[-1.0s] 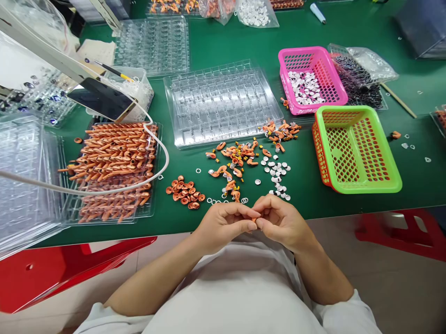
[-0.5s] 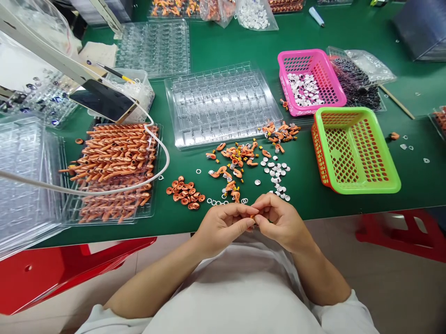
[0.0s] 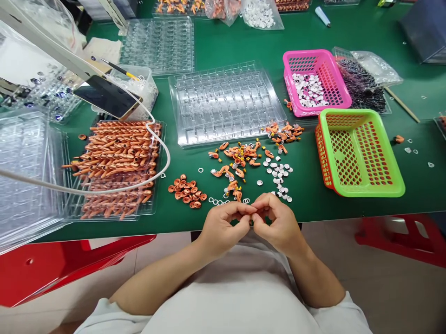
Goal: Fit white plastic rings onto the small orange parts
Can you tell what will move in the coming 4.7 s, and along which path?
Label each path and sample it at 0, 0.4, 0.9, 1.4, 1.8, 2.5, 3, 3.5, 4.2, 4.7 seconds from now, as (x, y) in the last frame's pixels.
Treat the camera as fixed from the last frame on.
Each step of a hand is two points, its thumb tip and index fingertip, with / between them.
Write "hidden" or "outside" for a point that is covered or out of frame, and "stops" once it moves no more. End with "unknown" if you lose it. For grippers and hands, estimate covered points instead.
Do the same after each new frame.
small orange plastic part: (251, 221) (250, 216) (254, 211) (256, 205) (258, 205) (259, 204) (260, 205) (266, 213) (264, 217) (263, 218)
left hand: (250, 218)/(257, 215) (249, 216)/(256, 214) (255, 210)/(260, 208) (254, 206)/(259, 201) (257, 206)/(261, 202) (255, 206)/(267, 201) (255, 214)/(266, 204) (260, 217)/(265, 214) (255, 219)/(268, 220) (253, 219)/(266, 220)
right hand: (253, 218)/(253, 212) (252, 216)/(253, 211) (256, 209)/(255, 206) (259, 218)/(261, 209) (260, 215)/(259, 209) (261, 212)/(260, 206) (263, 213)/(262, 206) (264, 216)/(265, 212) (266, 222)/(265, 212) (266, 222)/(264, 214)

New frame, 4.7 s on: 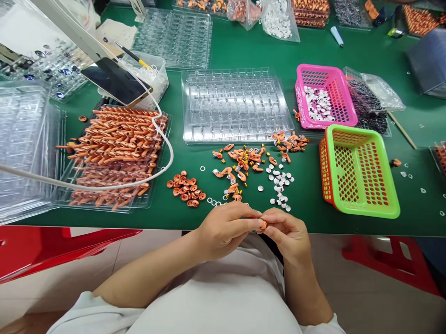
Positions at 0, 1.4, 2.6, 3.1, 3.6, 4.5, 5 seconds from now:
small orange plastic part: (263, 225) (260, 218) (261, 211) (258, 208) (260, 205) (261, 212) (262, 211)
left hand: (254, 225)/(267, 228) (251, 226)/(265, 223) (258, 214)/(265, 210) (263, 208)/(261, 207) (262, 214)/(256, 209) (260, 217)/(262, 216) (259, 217)/(263, 215)
right hand: (265, 230)/(264, 221) (260, 225)/(260, 219) (265, 218)/(264, 212) (263, 216)/(257, 207) (264, 215)/(262, 207) (264, 220)/(265, 215) (268, 220)/(264, 215)

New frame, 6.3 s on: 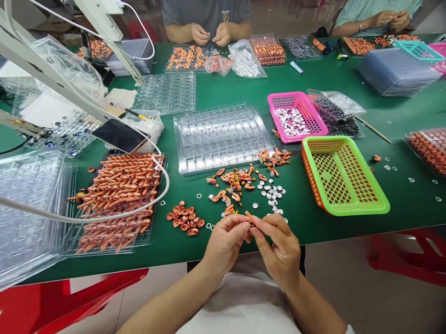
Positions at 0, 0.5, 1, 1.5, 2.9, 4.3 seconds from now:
small orange plastic part: (250, 220) (252, 221) (248, 221) (250, 223) (253, 228) (256, 239)
left hand: (250, 224)/(247, 221) (253, 226)/(254, 223) (250, 226)/(248, 222) (247, 224)/(246, 221) (250, 229)/(248, 226) (259, 247)/(257, 227)
right hand: (257, 230)/(252, 220) (260, 230)/(254, 221) (256, 231)/(248, 221) (253, 230)/(248, 215) (253, 234)/(248, 219) (260, 245)/(252, 233)

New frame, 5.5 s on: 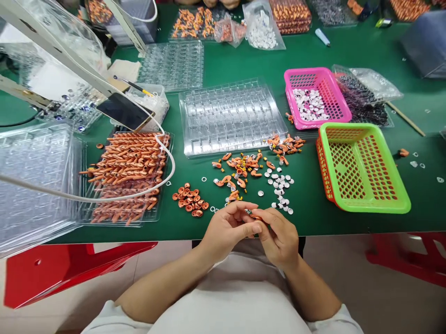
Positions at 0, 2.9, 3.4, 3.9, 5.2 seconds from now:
left hand: (262, 227)/(258, 209) (145, 182)/(146, 178) (144, 185)/(144, 183) (228, 204)/(235, 202) (254, 204)/(260, 196)

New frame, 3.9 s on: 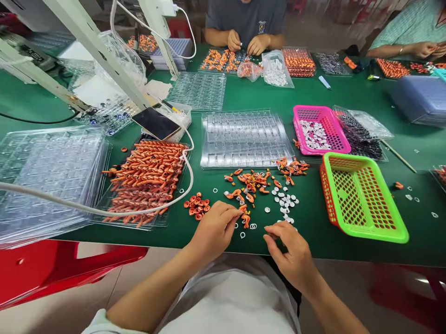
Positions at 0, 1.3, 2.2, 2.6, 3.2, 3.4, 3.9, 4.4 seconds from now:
small orange part with white ring: hidden (267, 217) (264, 216) (268, 216) (254, 214) (261, 213) (279, 221) (280, 229)
left hand: (238, 217)/(244, 216) (261, 220)/(266, 213) (258, 217)/(259, 211) (265, 226)/(267, 204) (257, 220)/(257, 202) (255, 218)/(256, 200) (265, 225)/(273, 212) (272, 227)/(274, 226)
right hand: (270, 238)/(264, 232) (274, 222)/(269, 218) (273, 221)/(267, 217) (274, 217)/(270, 215) (262, 218)/(258, 215) (268, 216)/(265, 213) (285, 225)/(282, 223) (283, 237)/(285, 225)

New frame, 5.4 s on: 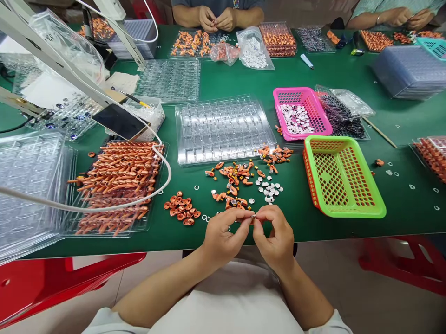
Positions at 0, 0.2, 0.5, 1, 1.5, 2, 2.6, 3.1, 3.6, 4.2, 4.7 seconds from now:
small orange part with white ring: (254, 218) (253, 218) (251, 228) (244, 241) (242, 244) (241, 246) (241, 247) (242, 245) stops
left hand: (249, 219)/(255, 217) (249, 219)/(255, 216) (252, 226)/(251, 224) (246, 241)/(243, 241) (244, 242)/(242, 243) (242, 238)/(240, 245) (240, 239)/(239, 245) (241, 239)/(239, 243) (242, 240)/(241, 244) (238, 241)/(238, 245) (238, 240)/(238, 244)
right hand: (257, 221)/(256, 222) (258, 219)/(256, 220) (255, 227)/(255, 229) (246, 240)/(247, 240) (246, 242)/(245, 245) (245, 245)/(246, 248) (245, 246)/(243, 247) (246, 245)/(245, 243) stops

